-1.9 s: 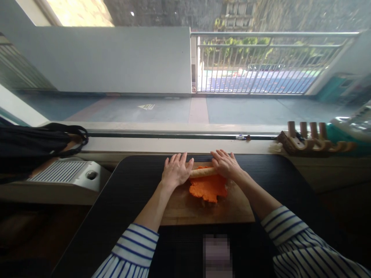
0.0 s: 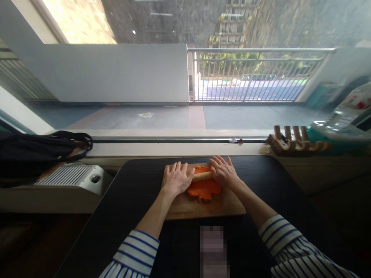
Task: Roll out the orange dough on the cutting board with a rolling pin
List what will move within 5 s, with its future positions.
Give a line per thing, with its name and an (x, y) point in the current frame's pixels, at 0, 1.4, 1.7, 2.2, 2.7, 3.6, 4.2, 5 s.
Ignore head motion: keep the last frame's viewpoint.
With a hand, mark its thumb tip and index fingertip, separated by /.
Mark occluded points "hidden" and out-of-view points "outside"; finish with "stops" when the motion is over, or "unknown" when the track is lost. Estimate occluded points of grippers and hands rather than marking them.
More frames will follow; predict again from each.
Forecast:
wooden rolling pin: (202, 176) (198, 168) (197, 166) (198, 169) (200, 176) (200, 175) (200, 184) (201, 174)
left hand: (194, 170)/(186, 163) (186, 153)/(184, 154) (186, 150)/(184, 153) (187, 156)/(185, 157) (190, 168)/(185, 162) (191, 164)/(188, 157) (189, 175)/(186, 165) (193, 159)/(191, 151)
right hand: (213, 167)/(210, 159) (210, 154)/(209, 155) (210, 152)/(210, 154) (209, 156)/(206, 154) (213, 167)/(210, 162) (213, 168)/(212, 162) (213, 183)/(214, 171) (214, 167)/(215, 161)

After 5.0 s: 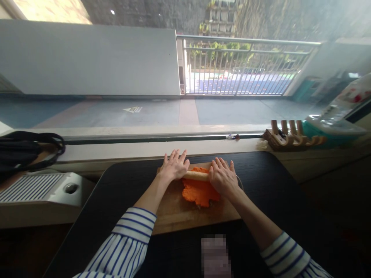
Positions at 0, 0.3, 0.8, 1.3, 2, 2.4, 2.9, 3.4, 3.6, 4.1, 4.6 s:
wooden rolling pin: (197, 176) (197, 177) (197, 184) (197, 190) (197, 200) (196, 205) (195, 196) (193, 186) (192, 182) (190, 176) (187, 172)
left hand: (188, 160)/(185, 150) (187, 162)/(185, 153) (185, 174)/(182, 163) (185, 184)/(178, 172) (185, 204)/(177, 186) (185, 214)/(176, 193) (185, 201)/(176, 183) (183, 183)/(174, 172) unknown
right hand: (211, 168)/(212, 161) (211, 169)/(211, 161) (210, 183)/(210, 171) (212, 193)/(210, 179) (215, 209)/(211, 192) (217, 215)/(211, 197) (210, 195)/(207, 182) (204, 177)/(203, 168) (202, 172)/(202, 164) (200, 161)/(199, 156) (199, 153)/(197, 151)

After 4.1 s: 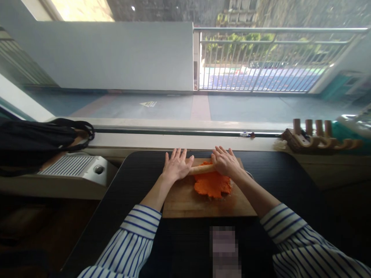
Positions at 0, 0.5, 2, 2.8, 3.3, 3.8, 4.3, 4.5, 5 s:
wooden rolling pin: (202, 169) (199, 165) (208, 182) (209, 181) (206, 170) (205, 165) (207, 171) (209, 175) (211, 184)
left hand: (193, 156)/(185, 149) (189, 149)/(183, 145) (201, 181)/(192, 166) (201, 178)/(192, 164) (200, 159)/(191, 150) (197, 150)/(190, 144) (202, 162)/(193, 153) (202, 168)/(193, 157) (205, 183)/(194, 167)
right hand: (213, 155)/(212, 151) (212, 147)/(209, 146) (220, 178)/(220, 165) (220, 177)/(221, 165) (216, 160)/(216, 153) (215, 152)/(214, 146) (217, 162)/(217, 154) (219, 167)/(219, 158) (222, 184)/(222, 169)

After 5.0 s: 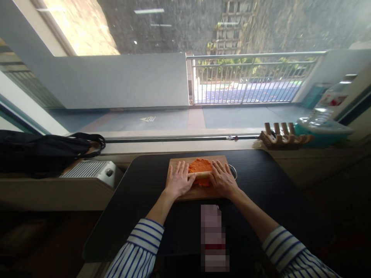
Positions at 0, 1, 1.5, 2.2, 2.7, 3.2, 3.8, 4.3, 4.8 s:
wooden rolling pin: (201, 175) (201, 180) (209, 163) (219, 162) (215, 167) (220, 165) (214, 157) (206, 150) (204, 155)
left hand: (195, 174)/(187, 164) (191, 182)/(187, 172) (169, 173)/(168, 171) (174, 172)/(173, 170) (188, 177)/(187, 170) (197, 174)/(192, 171) (202, 168)/(200, 169) (201, 163)/(200, 163) (201, 161)/(200, 162)
right hand: (209, 174)/(210, 164) (213, 182)/(208, 176) (222, 175)/(220, 169) (229, 176)/(227, 171) (230, 178)/(228, 173) (232, 178)/(231, 173) (220, 166)/(219, 169) (216, 159)/(213, 162) (212, 163)/(210, 166)

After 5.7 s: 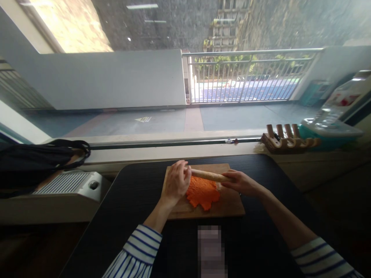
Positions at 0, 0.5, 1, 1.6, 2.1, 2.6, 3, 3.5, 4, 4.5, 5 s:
wooden rolling pin: (207, 175) (209, 182) (210, 185) (206, 182) (205, 179) (210, 187) (207, 180) (205, 178) (210, 187) (207, 179) (204, 176)
left hand: (189, 169)/(189, 165) (202, 180)/(194, 182) (197, 180)/(195, 182) (196, 172)/(193, 161) (195, 169)/(191, 161) (202, 181)/(198, 169) (197, 171)/(194, 160) (195, 168)/(192, 159) (202, 181)/(198, 170) (197, 169)/(193, 161) (193, 162)/(191, 156)
right hand: (222, 183)/(219, 180) (223, 187)/(217, 180) (223, 177)/(218, 177) (212, 167)/(209, 161) (208, 161)/(208, 156) (216, 175)/(216, 165) (210, 162)/(211, 155) (209, 158)/(209, 156) (216, 174)/(216, 166) (210, 161)/(212, 156) (207, 155)/(209, 154)

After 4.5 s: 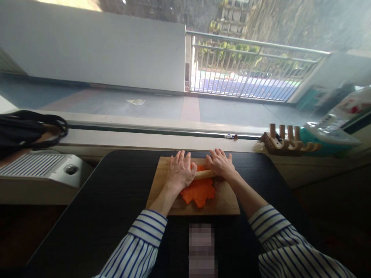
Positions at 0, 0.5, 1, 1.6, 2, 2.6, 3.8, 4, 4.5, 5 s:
wooden rolling pin: (202, 175) (199, 170) (199, 170) (204, 180) (205, 183) (203, 177) (201, 190) (190, 187) (189, 181) (188, 174)
left hand: (193, 163)/(189, 153) (189, 155)/(188, 148) (189, 154)/(187, 148) (197, 171)/(192, 160) (197, 175)/(194, 162) (195, 165)/(192, 155) (188, 195)/(189, 186) (177, 193)/(178, 185) (178, 173)/(172, 163) (181, 159)/(176, 150)
right hand: (207, 156)/(209, 151) (205, 149)/(206, 147) (204, 147)/(206, 147) (213, 165)/(212, 160) (216, 172)/(217, 163) (214, 162)/(214, 154) (219, 182)/(216, 182) (208, 177)/(205, 175) (204, 170)/(201, 160) (203, 161)/(201, 155)

